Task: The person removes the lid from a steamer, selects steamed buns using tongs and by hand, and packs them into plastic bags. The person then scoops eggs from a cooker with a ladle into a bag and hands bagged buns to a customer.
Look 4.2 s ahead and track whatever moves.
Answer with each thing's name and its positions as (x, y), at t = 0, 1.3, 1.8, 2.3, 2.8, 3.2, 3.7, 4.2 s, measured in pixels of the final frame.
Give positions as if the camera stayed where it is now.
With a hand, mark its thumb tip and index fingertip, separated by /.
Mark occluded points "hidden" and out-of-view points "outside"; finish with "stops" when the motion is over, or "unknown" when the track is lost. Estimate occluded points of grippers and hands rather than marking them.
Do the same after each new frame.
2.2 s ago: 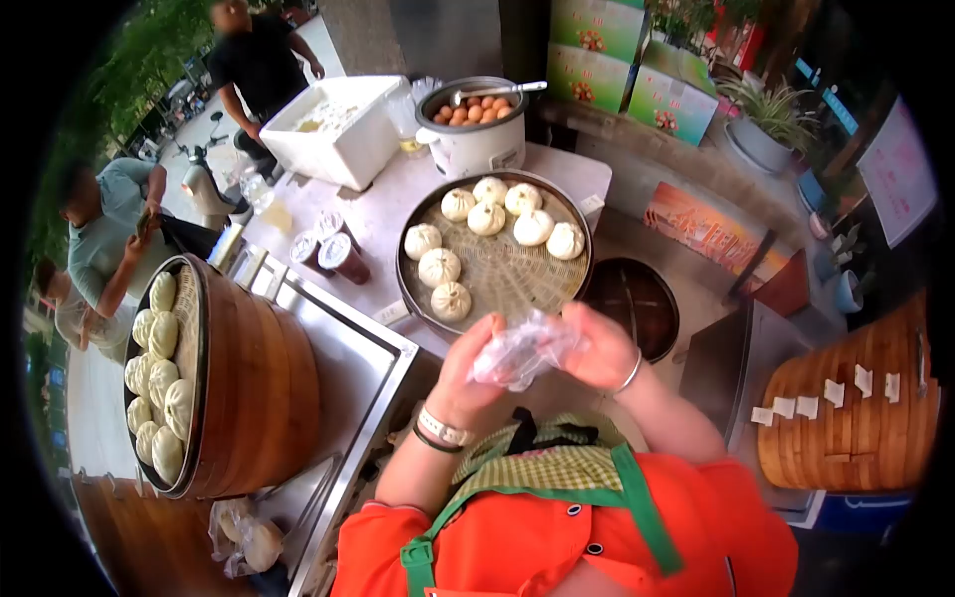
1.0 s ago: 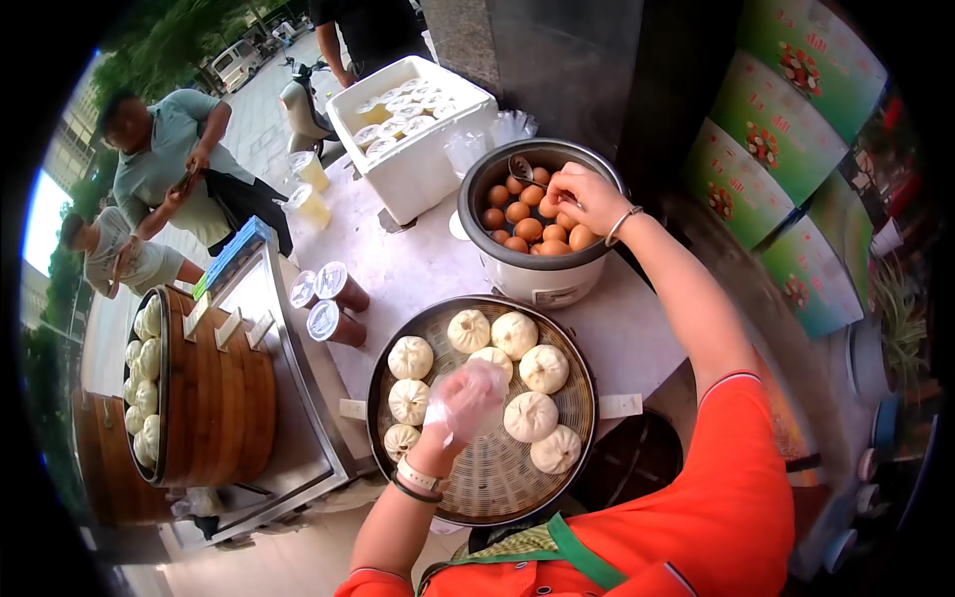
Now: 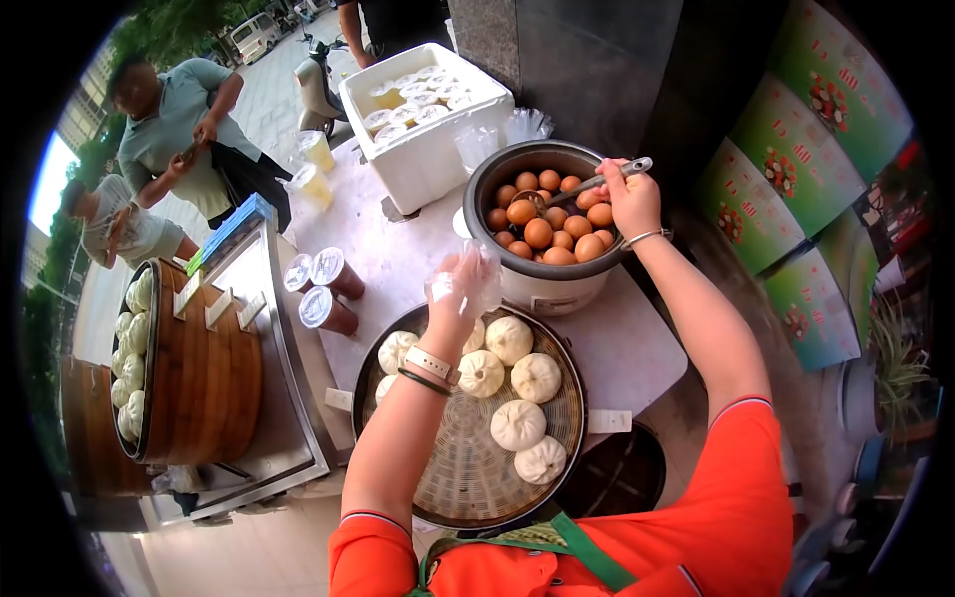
clear plastic bag for eggs: (466, 281) (483, 235) (473, 239) (492, 226) (401, 275) (288, 411) (218, 498) (224, 517)
metal ladle: (579, 187) (585, 189) (593, 198) (594, 193) (557, 230) (557, 230) hidden hidden
brown egg: (521, 212) (486, 225) (473, 231) (493, 226) (400, 280) (290, 417) (224, 502) hidden
brown egg: hidden (537, 234) (529, 223) (502, 205) (411, 239) (315, 365) (248, 470) hidden
left hand: (472, 253)/(482, 256) (469, 210)/(486, 206) (455, 214)/(471, 207) (471, 202)/(496, 187) (370, 258)/(396, 236) (264, 389)/(276, 378) (208, 481)/(218, 479) (231, 505)/(236, 496)
right hand: (604, 164)/(597, 174) (611, 173)/(605, 179) (629, 164)/(616, 178) (602, 221)/(603, 210) (539, 328)/(549, 278) (344, 396)/(347, 386) (225, 489)/(223, 486) (207, 516)/(206, 513)

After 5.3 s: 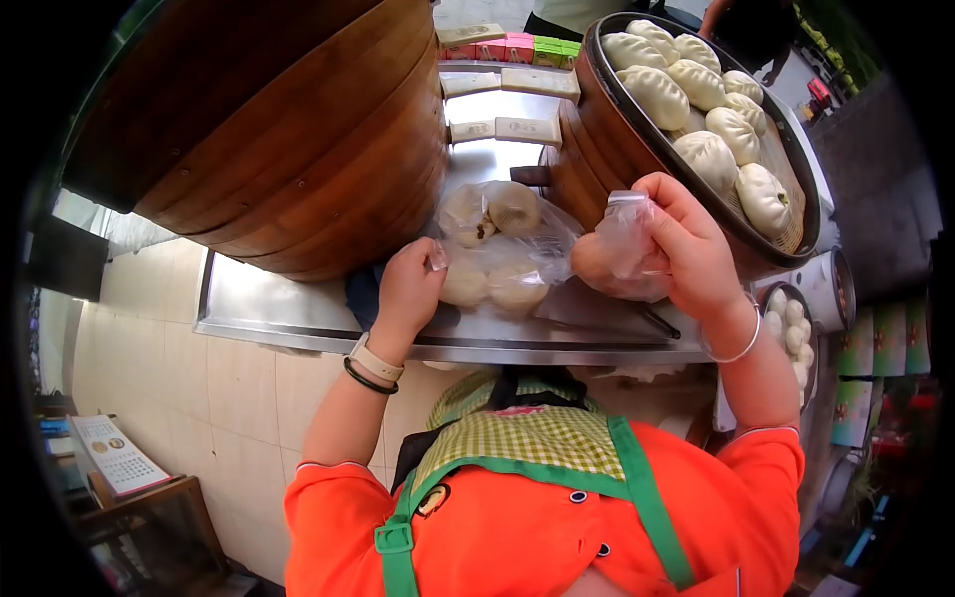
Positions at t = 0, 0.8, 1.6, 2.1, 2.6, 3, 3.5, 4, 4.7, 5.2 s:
clear plastic bag for eggs: (619, 254) (492, 277) (490, 275) (486, 266) (478, 276) (482, 274) hidden hidden hidden hidden
left hand: (444, 255)/(436, 251) (429, 245)/(431, 217) (449, 254)/(439, 221) (449, 201)/(445, 199) (441, 198)/(454, 187) (435, 211)/(445, 195) (515, 171)/(495, 145) (482, 162)/(497, 166) (501, 186)/(507, 184) (492, 196)/(512, 202)
right hand: (635, 207)/(625, 206) (542, 286)/(545, 255) (557, 300)/(560, 275) (567, 208)/(555, 203) (529, 146)/(515, 126) (542, 238)/(570, 207) (526, 186)/(559, 171) (513, 178)/(548, 159) (523, 185)/(515, 202) (517, 213)/(512, 217)

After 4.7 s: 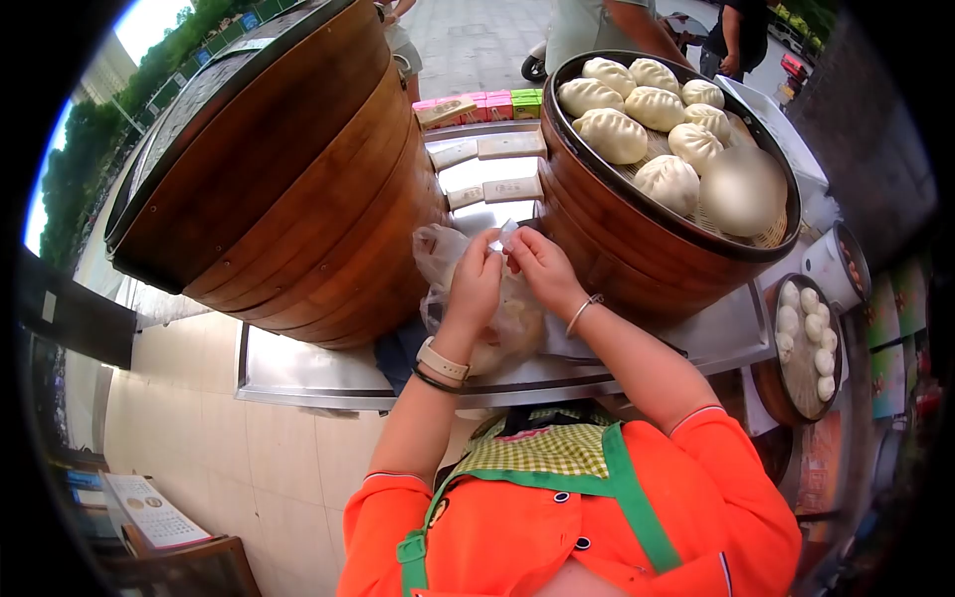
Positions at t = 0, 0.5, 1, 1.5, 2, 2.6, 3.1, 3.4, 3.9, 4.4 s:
left hand: (492, 247)/(498, 243) (484, 257)/(502, 259) (501, 281)/(510, 259) (499, 240)/(503, 250) (516, 263)/(504, 251) (508, 260)/(495, 237) (511, 267)/(511, 262) (507, 263)/(505, 260) (510, 266)/(506, 262) (497, 261)/(499, 266)
right hand: (510, 242)/(506, 258) (509, 268)/(506, 272) (515, 247)/(511, 257) (519, 255)/(521, 253) (518, 256)/(521, 255) (521, 261)/(520, 254) (524, 260)/(518, 260) (526, 256)/(522, 258) (525, 260)/(524, 263) (529, 250)/(528, 259)

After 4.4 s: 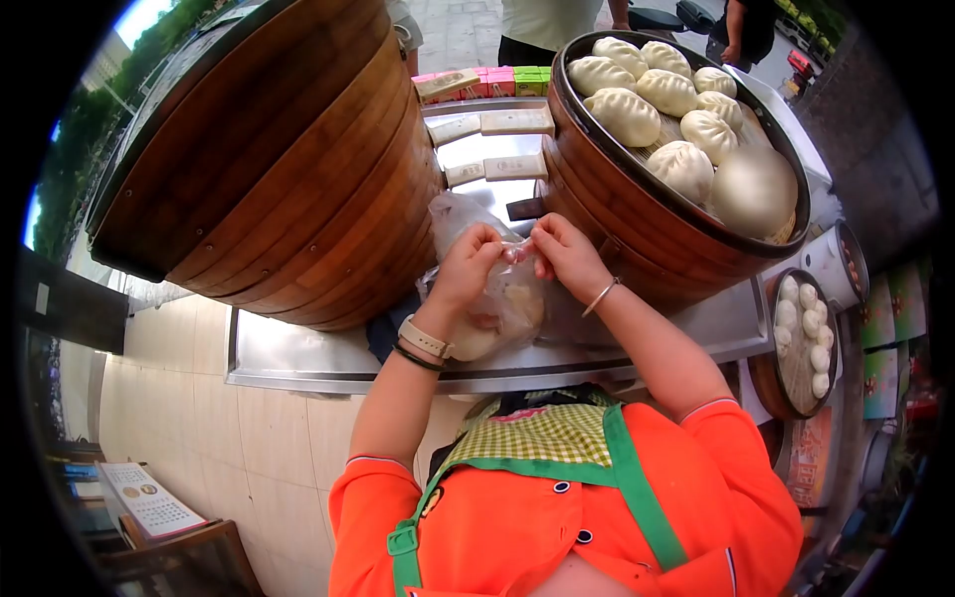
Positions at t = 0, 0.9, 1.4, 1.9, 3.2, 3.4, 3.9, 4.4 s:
clear bag of steamed buns: (500, 312) (493, 313) (487, 318) (473, 332) (501, 21) (530, 3) (522, 40) (523, 34)
clear bag of steamed buns: (458, 224) (485, 248) (491, 250) (458, 212) (432, 15) outside (503, 20) (533, 14)
left hand: (498, 243)/(501, 248) (475, 210)/(461, 198) (482, 195)/(485, 185) (438, 138)/(449, 128) outside outside outside outside
right hand: (533, 232)/(531, 240) (525, 244)/(527, 244) (523, 235)/(513, 214) (452, 299)/(439, 289) (723, 263)/(726, 212) (725, 291)/(724, 261) (729, 304)/(727, 281) (729, 316)/(728, 293)

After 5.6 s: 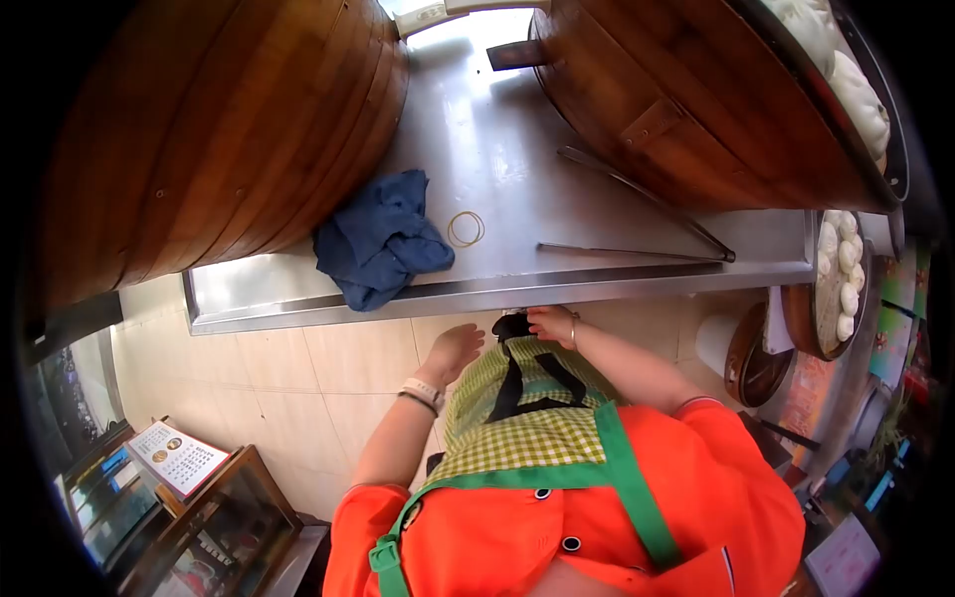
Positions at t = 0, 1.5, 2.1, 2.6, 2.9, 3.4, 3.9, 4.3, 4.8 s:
clear plastic bag for buns: hidden (603, 416) (721, 435) (755, 394) (791, 356) (876, 352) hidden hidden hidden
left hand: (471, 330)/(480, 327) (581, 431)/(574, 433) (716, 430)/(712, 422) (740, 418)/(734, 412) (772, 362)/(765, 364) (835, 385)/(844, 346) unknown
right hand: (529, 318)/(527, 316) (625, 423)/(644, 396) (727, 434)/(721, 436) (724, 416)/(728, 408) (771, 369)/(774, 374) (914, 309)/(904, 330) unknown

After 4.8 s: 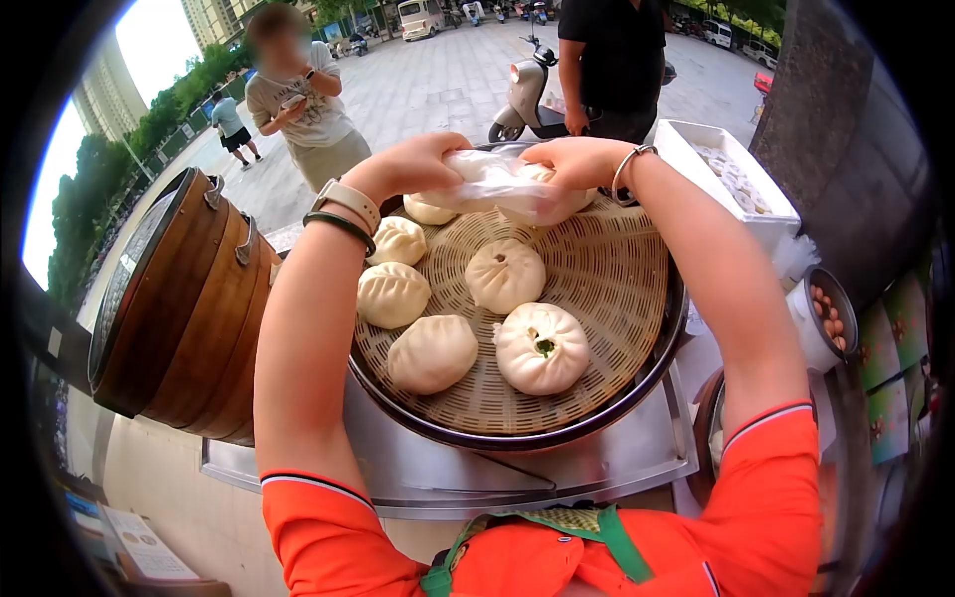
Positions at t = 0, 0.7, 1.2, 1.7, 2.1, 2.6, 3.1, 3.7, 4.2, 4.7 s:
clear plastic bag for buns: (498, 182) (489, 205) (332, 216) (301, 471) (308, 460) (326, 454) (347, 455) (343, 454) (336, 467) (357, 469)
metal tongs: (492, 473) (492, 473) (492, 473) (492, 473) (474, 464) (573, 367) (583, 202) (501, 377) (430, 466) (428, 361)
oval pleated steamed bun: (466, 187) (464, 223) (308, 230) (298, 483) (295, 467) (311, 469) (341, 471) (340, 470) (331, 481) (343, 485)
oval pleated steamed bun: (537, 197) (520, 209) (390, 206) (322, 471) (314, 455) (317, 441) (351, 438) (346, 437) (331, 448) (346, 446)
oval pleated steamed bun: (567, 178) (567, 178) (567, 178) (567, 178) (567, 178) (567, 178) (571, 176) (434, 190) (403, 442) (394, 459)
left hand: (461, 190)/(472, 164) (450, 165)/(444, 167) (208, 141)/(215, 131) (274, 434)/(274, 432) (279, 422)/(284, 416) (292, 425)/(297, 413) (313, 438)/(318, 428) (308, 436)/(311, 419) (313, 456)/(315, 435) (331, 467)/(334, 446)
right hand: (542, 209)/(523, 175) (551, 206)/(532, 185) (332, 70)/(331, 86) (328, 466)/(326, 458) (493, 502)/(492, 465) (522, 494)/(579, 431) (587, 246)/(633, 244) (519, 422)/(481, 425) (435, 504)/(464, 483) (443, 528)/(486, 432)

